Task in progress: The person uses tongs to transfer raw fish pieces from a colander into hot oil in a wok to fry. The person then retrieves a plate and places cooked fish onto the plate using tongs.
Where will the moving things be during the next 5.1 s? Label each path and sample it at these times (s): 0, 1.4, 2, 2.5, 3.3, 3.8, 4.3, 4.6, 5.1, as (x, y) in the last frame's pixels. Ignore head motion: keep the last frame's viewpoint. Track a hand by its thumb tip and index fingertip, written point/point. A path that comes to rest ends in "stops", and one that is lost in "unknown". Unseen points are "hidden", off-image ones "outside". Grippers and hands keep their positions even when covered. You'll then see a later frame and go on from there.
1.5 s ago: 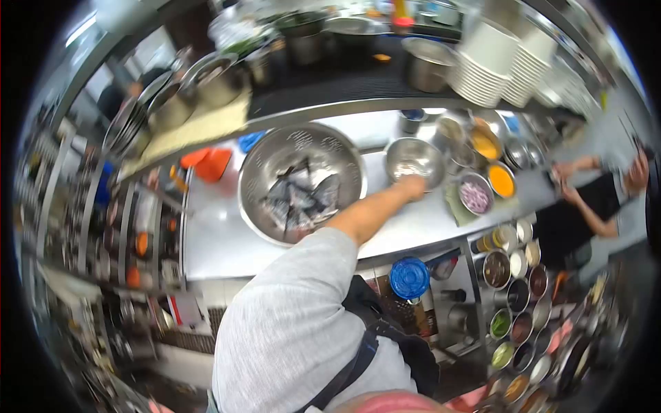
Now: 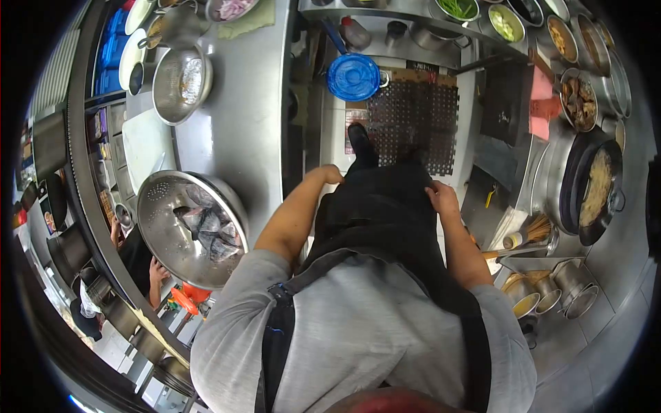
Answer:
white round plate: hidden hidden hidden hidden (231, 103) (234, 101) (308, 111) (391, 147) (299, 141)
left hand: (342, 181)/(335, 180) (301, 139)/(291, 134) (266, 110)/(256, 107) (248, 99)/(237, 100) (237, 98)/(231, 105) (250, 102)/(244, 102) (323, 109)/(317, 110) (389, 155)/(382, 152) (341, 159)/(332, 165)
right hand: (427, 188)/(432, 181) (439, 197)/(442, 195) (431, 187)/(434, 186) (426, 172)/(428, 172) (431, 175)/(434, 175) (433, 177)/(435, 177) (428, 200)/(428, 198) (419, 212)/(420, 209) (449, 206)/(450, 201)

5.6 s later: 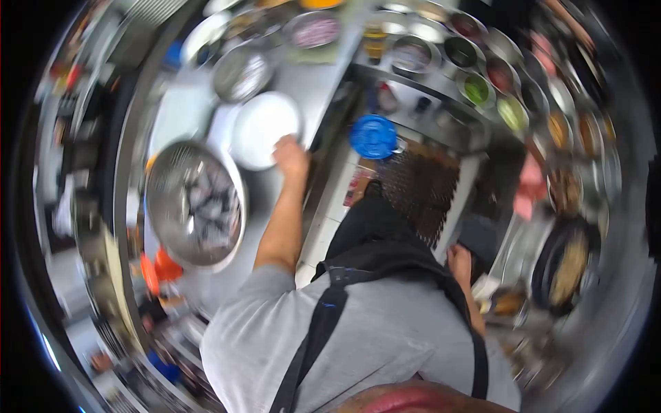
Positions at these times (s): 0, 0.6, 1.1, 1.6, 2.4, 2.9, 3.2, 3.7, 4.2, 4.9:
long metal tongs: hidden hidden (482, 339) (475, 347) (533, 252) (557, 216) (563, 215) (565, 222) (557, 201) (320, 116)
browned cooked fish piece: hidden hidden hidden hidden hidden hidden (587, 201) (593, 211) (581, 177) (276, 106)
left hand: (297, 147)/(293, 140) (375, 166)/(379, 160) (329, 146)/(332, 138) (357, 168)/(359, 161) (358, 179)/(358, 174) (355, 188)/(355, 186) (370, 179)/(368, 177) (366, 173)/(366, 171) (365, 174)/(359, 173) (326, 234)/(326, 235)
right hand: (449, 248)/(451, 248) (482, 321)/(485, 320) (475, 329)/(468, 333) (468, 352)/(460, 350) (517, 264)/(527, 271) (549, 226)/(554, 232) (550, 225)/(555, 231) (552, 226)/(553, 234) (540, 216)/(542, 218) (376, 141)/(369, 118)

